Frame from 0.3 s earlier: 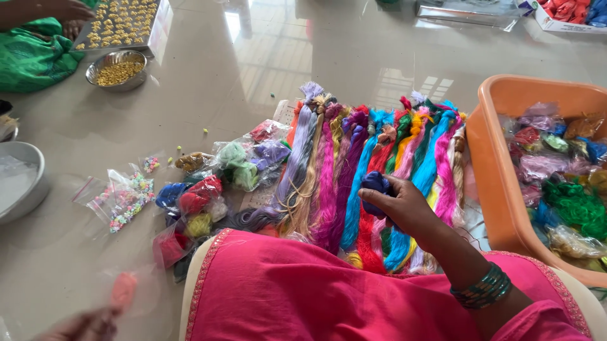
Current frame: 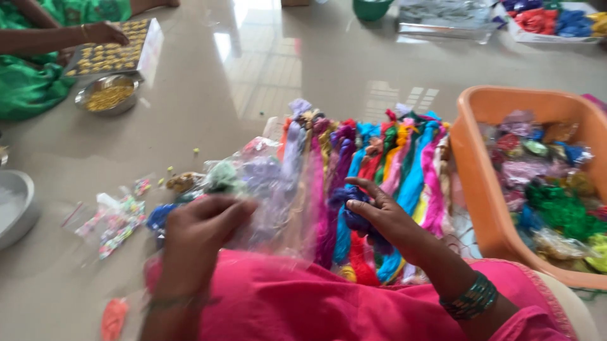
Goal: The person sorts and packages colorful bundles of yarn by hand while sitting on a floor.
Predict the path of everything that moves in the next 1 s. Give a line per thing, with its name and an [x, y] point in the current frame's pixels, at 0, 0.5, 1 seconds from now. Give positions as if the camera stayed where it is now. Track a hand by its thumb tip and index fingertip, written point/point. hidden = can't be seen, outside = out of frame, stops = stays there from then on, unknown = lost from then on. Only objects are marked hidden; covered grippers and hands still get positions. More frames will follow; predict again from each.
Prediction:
dark blue yarn bundle: [357, 210] [372, 194] [359, 181]
small clear plastic bag: [272, 218] [328, 183] [321, 183]
left hand: [244, 207]/[248, 207] [310, 180]/[307, 182] [304, 181]/[297, 176]
right hand: [352, 202]/[348, 180] [350, 194]/[347, 198] [349, 199]/[352, 192]

